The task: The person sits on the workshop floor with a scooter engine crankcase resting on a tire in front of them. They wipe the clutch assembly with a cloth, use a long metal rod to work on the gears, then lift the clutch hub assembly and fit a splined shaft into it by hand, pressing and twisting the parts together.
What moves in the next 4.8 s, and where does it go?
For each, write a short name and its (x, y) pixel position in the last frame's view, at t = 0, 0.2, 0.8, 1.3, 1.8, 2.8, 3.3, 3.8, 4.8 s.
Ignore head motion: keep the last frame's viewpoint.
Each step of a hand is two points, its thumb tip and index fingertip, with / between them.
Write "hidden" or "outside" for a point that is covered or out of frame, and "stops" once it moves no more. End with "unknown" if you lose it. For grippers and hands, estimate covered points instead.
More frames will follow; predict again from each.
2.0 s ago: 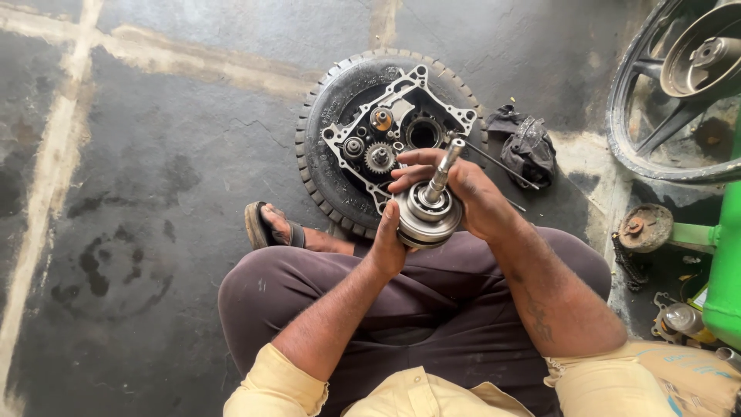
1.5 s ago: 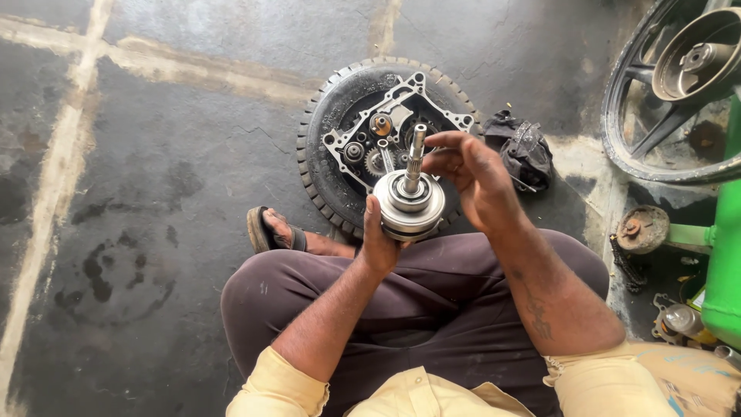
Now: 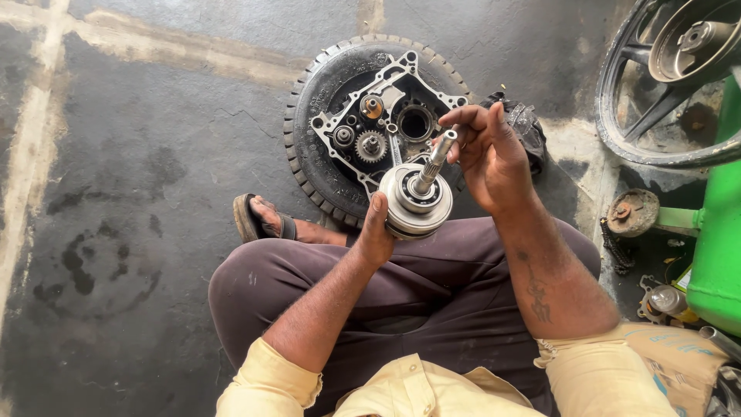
steel crankshaft assembly with bearing and connecting rod: (417, 196) (418, 196) (421, 198) (419, 198) (433, 213) (435, 217) (438, 222) (431, 209) (425, 187)
left hand: (378, 193)/(416, 190) (378, 194)/(417, 192) (379, 194)/(420, 184) (381, 197)/(422, 185) (395, 206)/(434, 190) (402, 213)/(440, 191) (407, 216)/(441, 193) (395, 205)/(433, 191) (382, 182)/(424, 173)
right hand: (509, 104)/(448, 122) (499, 109)/(441, 127) (493, 119)/(426, 151) (458, 115)/(440, 133) (417, 148)/(411, 167) (416, 149)/(413, 168) (418, 150)/(414, 169) (420, 139)/(410, 158) (555, 99)/(488, 131)

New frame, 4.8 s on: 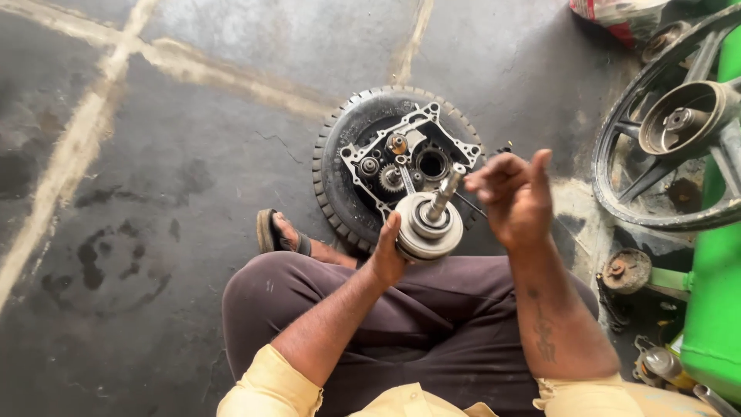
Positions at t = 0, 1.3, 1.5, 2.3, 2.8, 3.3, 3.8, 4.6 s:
steel crankshaft assembly with bearing and connecting rod: (430, 221) (442, 230) (437, 230) (447, 234) (434, 224) (440, 228) (424, 217) (407, 205)
left hand: (392, 212)/(429, 210) (412, 221)/(448, 215) (410, 219)/(445, 219) (418, 224)/(453, 222) (402, 211)/(440, 228) (405, 215)/(448, 225) (396, 207)/(434, 216) (370, 200)/(416, 201)
right hand: (552, 155)/(493, 176) (526, 166)/(449, 180) (517, 176)/(438, 182) (538, 147)/(473, 174) (497, 174)/(436, 177) (560, 144)/(504, 182) (414, 235)/(425, 158) (453, 185)/(467, 143)

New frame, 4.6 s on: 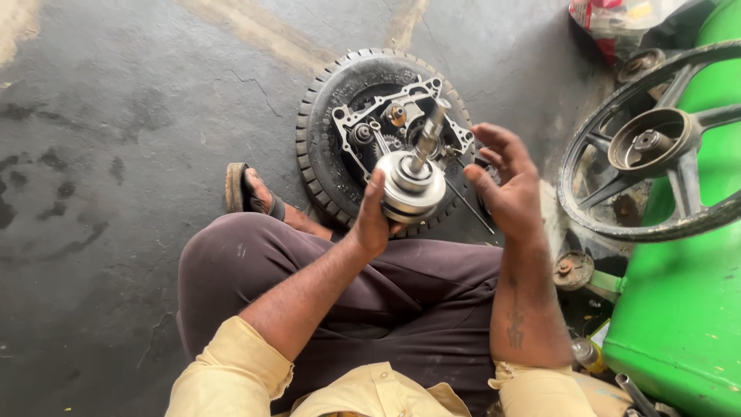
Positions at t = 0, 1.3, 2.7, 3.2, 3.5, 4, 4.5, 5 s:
steel crankshaft assembly with bearing and connecting rod: (411, 182) (421, 174) (422, 186) (423, 188) (425, 188) stops
left hand: (376, 170)/(417, 179) (402, 178)/(410, 147) (397, 179)/(421, 165) (399, 180)/(422, 166) (400, 182)/(424, 166) (399, 183)/(421, 172) (399, 184)/(420, 170) (406, 189)/(422, 169)
right hand: (466, 168)/(483, 127) (456, 180)/(451, 144) (449, 189)/(439, 150) (458, 185)/(454, 139) (458, 189)/(450, 138) (462, 186)/(450, 140) (455, 188)/(446, 141) (452, 197)/(443, 139)

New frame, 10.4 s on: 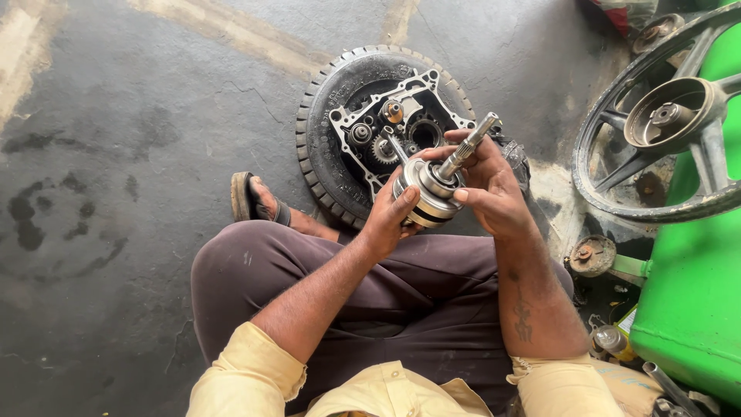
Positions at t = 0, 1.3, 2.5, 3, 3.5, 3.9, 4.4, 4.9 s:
left hand: (413, 187)/(426, 159) (413, 188)/(426, 162) (417, 192)/(428, 166) (418, 194)/(428, 167) (426, 199)/(429, 168) (417, 194)/(427, 166) stops
right hand: (458, 194)/(453, 132) (455, 194)/(451, 142) (454, 199)/(448, 143) (460, 196)/(456, 141) (447, 203)/(447, 151) (457, 204)/(455, 147) stops

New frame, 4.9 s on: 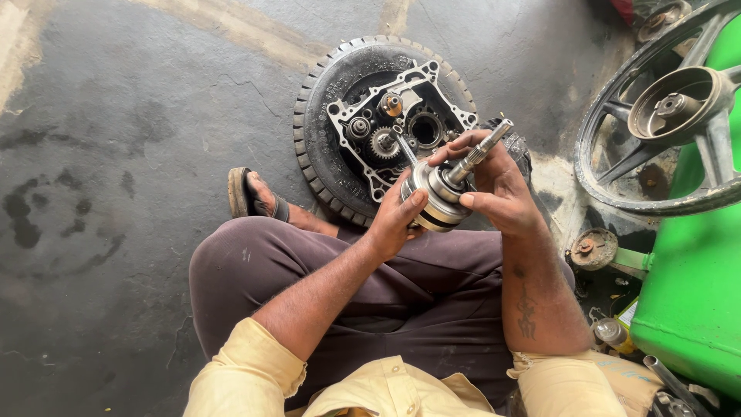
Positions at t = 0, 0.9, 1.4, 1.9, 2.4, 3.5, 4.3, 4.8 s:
left hand: (420, 190)/(431, 167) (425, 202)/(431, 157) (435, 210)/(434, 158) (433, 209)/(429, 154) (438, 212)/(433, 156) (437, 211)/(434, 158) (436, 207)/(434, 160) (435, 203)/(432, 158)
right hand: (463, 197)/(457, 143) (455, 208)/(461, 151) (466, 212)/(460, 151) (459, 214)/(457, 146) (465, 206)/(466, 134) (464, 184)/(481, 148) (466, 177)/(476, 144) (455, 216)/(450, 158)

